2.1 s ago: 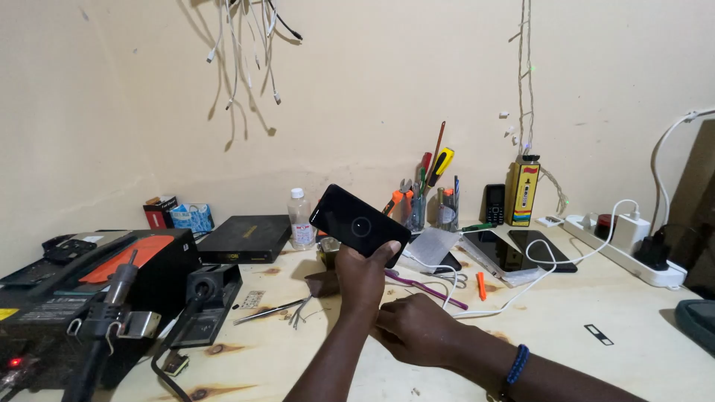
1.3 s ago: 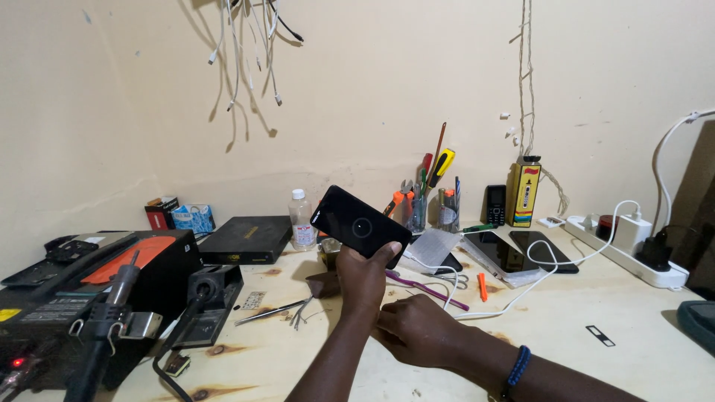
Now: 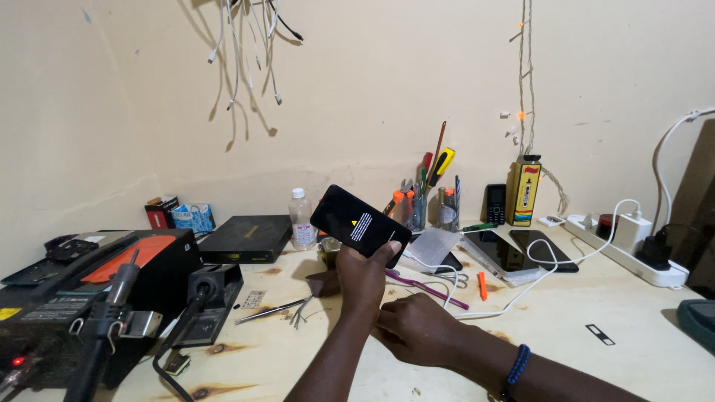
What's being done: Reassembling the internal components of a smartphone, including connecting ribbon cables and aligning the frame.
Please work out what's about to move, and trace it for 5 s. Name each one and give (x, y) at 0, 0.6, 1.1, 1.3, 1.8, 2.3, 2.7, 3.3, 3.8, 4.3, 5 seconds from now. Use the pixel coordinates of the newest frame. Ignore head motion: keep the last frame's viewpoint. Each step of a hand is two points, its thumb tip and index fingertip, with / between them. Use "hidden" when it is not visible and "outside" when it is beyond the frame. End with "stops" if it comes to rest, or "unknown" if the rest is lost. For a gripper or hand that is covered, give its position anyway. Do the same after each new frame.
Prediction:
black smartphone with open back: (361, 226) (360, 226) (366, 228) (372, 229) (374, 228) (375, 228) (375, 231) (375, 232) (375, 232) (374, 232) (368, 229)
white charging cable: (525, 290) (525, 290) (529, 288) (529, 287) (531, 286) (531, 286) (532, 286) (531, 286) (531, 286) (534, 287) (542, 277)
left hand: (398, 243)/(382, 227) (397, 243)/(383, 231) (406, 243)/(393, 237) (394, 231)/(387, 231) (390, 241)/(389, 237) (378, 270)/(385, 246) (380, 244)/(386, 244) (388, 248)/(391, 241) (390, 243)/(392, 237) (387, 238)/(387, 239) (379, 238)/(378, 236)
right hand: (371, 331)/(377, 334) (392, 310)/(393, 315) (393, 278)/(414, 226) (398, 274)/(416, 229) (398, 271)/(419, 230) (399, 272)/(419, 231) (395, 277)/(417, 236) (395, 278)/(416, 236) (394, 279)/(416, 237) (397, 277)/(415, 234) (437, 255)/(433, 250)

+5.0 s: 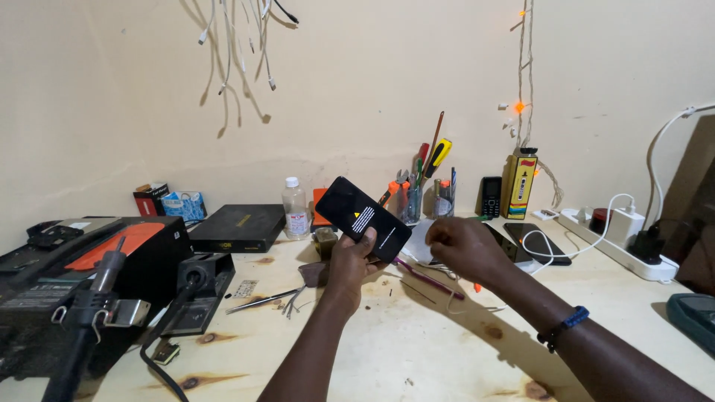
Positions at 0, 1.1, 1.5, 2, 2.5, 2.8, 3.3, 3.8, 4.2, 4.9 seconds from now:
black smartphone with open back: (363, 220) (367, 224) (366, 229) (362, 228) (356, 223) (365, 221) (384, 227) (377, 232) (367, 242) (366, 258)
white charging cable: (536, 270) (527, 281) (527, 280) (526, 278) (610, 271) (661, 299) (594, 284) stops
left hand: (374, 229)/(373, 227) (377, 230)/(378, 232) (376, 231)/(376, 237) (374, 228)/(375, 235) (368, 224)/(369, 231) (376, 223)/(378, 227) (393, 235)/(394, 236) (386, 215)/(395, 232) (332, 217)/(361, 222) (318, 218)/(378, 223)
right hand: (431, 247)/(427, 242) (405, 257)/(411, 250) (407, 257)/(410, 248) (413, 252)/(412, 246) (529, 231)/(534, 236) (523, 239)/(529, 227) (427, 254)/(413, 239) (417, 265)/(407, 247) (402, 278)/(393, 259) (392, 288)/(389, 270)

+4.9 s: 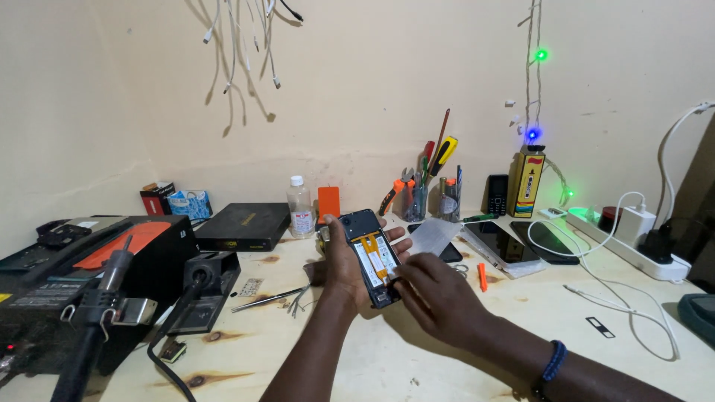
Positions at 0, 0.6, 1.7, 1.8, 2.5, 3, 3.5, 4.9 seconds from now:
left hand: (323, 218)/(384, 222) (318, 216)/(381, 217) (315, 210)/(371, 212) (317, 208)/(372, 210) (325, 206)/(379, 213) (332, 207)/(382, 216) (339, 206)/(386, 215) (340, 211)/(385, 222)
right hand: (399, 289)/(395, 270) (404, 292)/(397, 279) (425, 269)/(417, 264) (422, 272)/(413, 266) (413, 277)/(404, 275) (416, 277)/(408, 271) (418, 272)/(403, 260) (421, 282)/(398, 266)

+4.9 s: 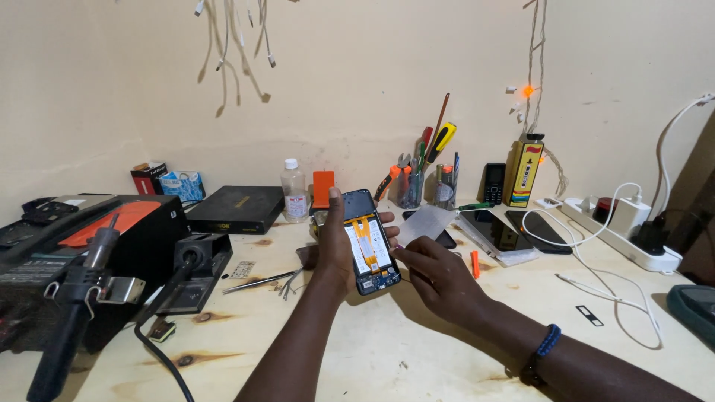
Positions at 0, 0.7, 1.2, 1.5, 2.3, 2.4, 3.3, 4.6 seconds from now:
metal tweezers: (261, 281) (261, 281) (261, 281) (261, 281) (261, 281) (261, 281) (261, 281) (242, 284)
left hand: (333, 195)/(380, 208) (327, 194)/(374, 207) (326, 196)/(382, 222) (329, 193)/(378, 219) (334, 192)/(363, 214) (332, 192)/(360, 214) (377, 208)/(385, 213) (383, 221)/(387, 240)
right hand: (414, 269)/(391, 253) (399, 272)/(391, 258) (399, 271)/(388, 263) (396, 273)/(389, 261) (401, 270)/(386, 257) (398, 278)/(386, 256) (405, 261)/(399, 258) (265, 268)/(257, 266)

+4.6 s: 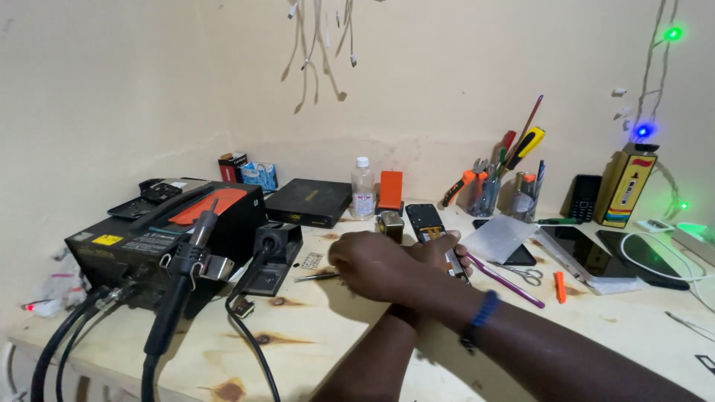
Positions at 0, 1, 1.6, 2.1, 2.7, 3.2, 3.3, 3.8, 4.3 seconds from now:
black smartphone with open back: (436, 240) (420, 235) (424, 230) stops
metal tweezers: (321, 276) (510, 275) (527, 246) (523, 265) (521, 262) (522, 263) (522, 263) (521, 265) (516, 283)
left hand: (458, 228)/(460, 248) (447, 231)/(435, 217) (446, 212)/(448, 210) (449, 212)/(452, 209) (452, 213)/(456, 211) (451, 215)/(453, 212) stops
right hand: (341, 263)/(333, 260) (516, 267)/(497, 236) (495, 245)/(477, 244) (475, 267)/(474, 256) (475, 267)/(473, 255) (475, 267)/(471, 255) (474, 266)/(469, 255) (476, 268)/(472, 255) (481, 257)/(471, 251)

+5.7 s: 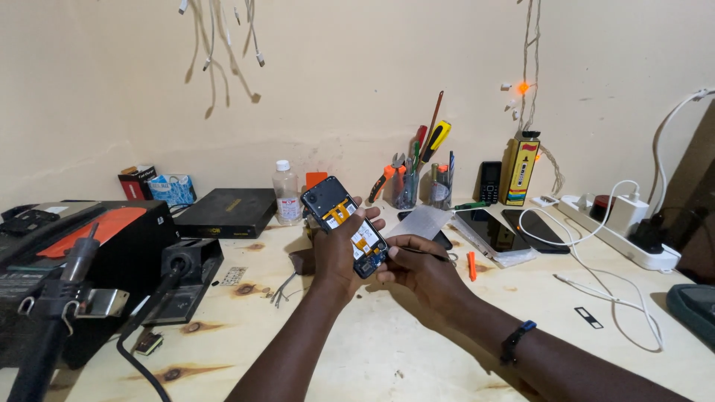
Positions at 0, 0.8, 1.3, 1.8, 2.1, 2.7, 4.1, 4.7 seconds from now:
black smartphone with open back: (346, 227) (346, 223) (350, 228) (351, 234) (357, 229) (371, 253) (402, 262) (401, 262)
metal tweezers: (426, 254) (410, 283) (406, 276) (427, 249) (428, 242) (440, 229) (448, 232) (447, 231)
left hand: (364, 212)/(362, 202) (392, 212)/(380, 250) (384, 208)/(345, 224) (374, 222)/(350, 210) (366, 206)/(354, 204) (371, 225)/(373, 226) (395, 219)/(393, 207) (388, 218)/(387, 209)
right hand: (390, 253)/(380, 248) (380, 274)/(378, 267) (383, 265)/(378, 257) (401, 249)/(391, 250) (399, 246)/(397, 234) (405, 240)/(399, 214) (409, 218)/(406, 202) (405, 220)/(402, 204)

